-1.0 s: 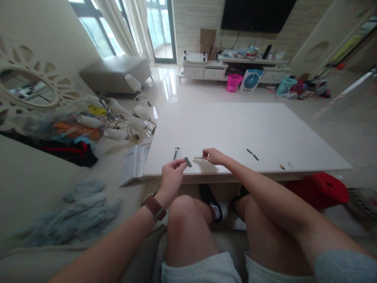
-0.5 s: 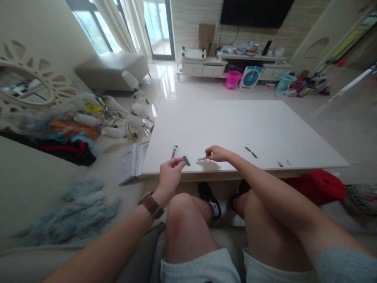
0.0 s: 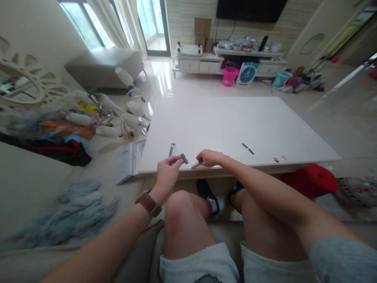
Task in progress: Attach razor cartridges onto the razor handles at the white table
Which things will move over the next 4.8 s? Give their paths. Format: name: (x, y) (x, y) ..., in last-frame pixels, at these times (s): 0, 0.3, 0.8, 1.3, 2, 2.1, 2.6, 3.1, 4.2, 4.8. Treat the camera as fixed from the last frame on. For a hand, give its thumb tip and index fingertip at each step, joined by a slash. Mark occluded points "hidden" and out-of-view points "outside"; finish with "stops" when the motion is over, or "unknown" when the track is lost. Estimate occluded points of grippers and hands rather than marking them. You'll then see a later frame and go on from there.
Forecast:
green and gray razor cartridge: (184, 159) (184, 158) (175, 150) (176, 150) (175, 151) (176, 151) (176, 150) (176, 151) (177, 152) (178, 154)
beige toothbrush with dark bristles: (202, 162) (200, 160) (195, 162) (191, 165) (186, 170) (188, 164) (191, 159) (201, 163) (209, 144) (210, 146)
left hand: (186, 159)/(185, 157) (186, 158)/(185, 157) (177, 151)/(176, 150) (177, 151)/(176, 150) (177, 151)/(176, 150) (177, 151)/(176, 150) (177, 151)/(176, 150) (178, 152)/(177, 151) (179, 153)/(177, 152) (178, 154)/(178, 154)
right hand: (202, 166)/(200, 167) (199, 164)/(198, 165) (194, 164)/(193, 166) unknown

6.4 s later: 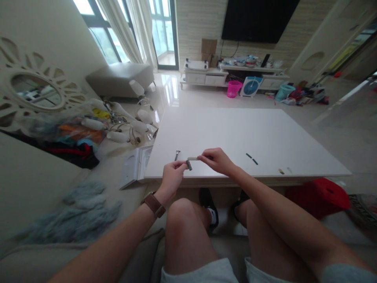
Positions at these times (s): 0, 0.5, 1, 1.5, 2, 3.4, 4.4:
beige toothbrush with dark bristles: (200, 158) (198, 161) (200, 163) (202, 161) (200, 167) (221, 152) (224, 150)
right hand: (197, 160)/(205, 166) (197, 160)/(205, 166) (198, 162)/(204, 167) (199, 163)/(204, 167) (197, 167)/(203, 170) (213, 149)/(211, 142) (219, 151)/(222, 149)

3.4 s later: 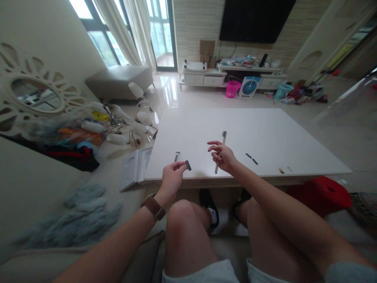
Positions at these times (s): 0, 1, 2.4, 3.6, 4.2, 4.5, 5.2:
beige toothbrush with dark bristles: (220, 153) (224, 150) (223, 152) (202, 158) (222, 150) (204, 154) (199, 162)
right hand: (213, 150)/(210, 143) (219, 152)/(222, 149) (218, 151)/(220, 151) (199, 160)/(196, 161) (217, 148)/(218, 147) (202, 154)/(199, 159) (196, 165)/(192, 164)

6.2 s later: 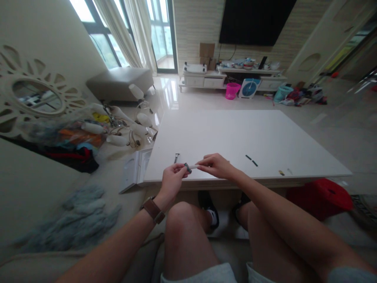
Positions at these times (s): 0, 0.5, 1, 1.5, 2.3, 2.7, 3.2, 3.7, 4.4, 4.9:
beige toothbrush with dark bristles: (200, 166) (199, 166) (199, 170) (202, 161) (199, 159) (203, 158) (201, 161) (201, 162) (201, 159) (198, 163)
right hand: (198, 169)/(195, 169) (198, 169)/(193, 167) (197, 171)/(193, 170) (198, 165)/(194, 164) (197, 160)/(194, 164) (201, 155)/(196, 161) (198, 159)/(195, 163) (198, 160)/(196, 164) (196, 163)/(194, 166) (195, 164)/(194, 170)

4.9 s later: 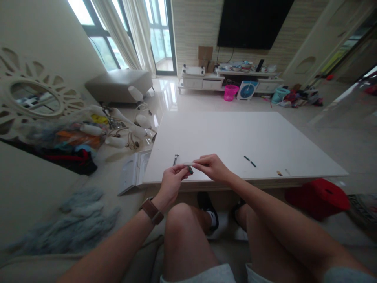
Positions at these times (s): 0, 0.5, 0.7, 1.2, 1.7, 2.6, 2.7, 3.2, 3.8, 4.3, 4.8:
beige toothbrush with dark bristles: (197, 164) (200, 163) (202, 161) (201, 167) (199, 167) (202, 166) stops
right hand: (194, 165)/(193, 171) (197, 164)/(199, 168) (197, 163)/(197, 166) (197, 168)/(197, 171) (197, 169)/(195, 171) (197, 171)/(196, 170) (197, 173)/(196, 172) stops

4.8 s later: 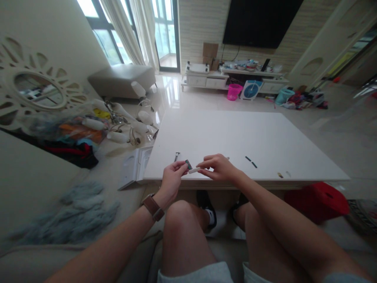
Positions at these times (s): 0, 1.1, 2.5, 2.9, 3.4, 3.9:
beige toothbrush with dark bristles: (203, 167) (203, 168) (216, 157) (199, 177) (214, 158) (217, 169)
right hand: (199, 172)/(196, 172) (199, 172)/(199, 174) (216, 157)/(214, 156) (203, 178)/(200, 176) (213, 160)/(213, 160) (215, 171)/(218, 171)

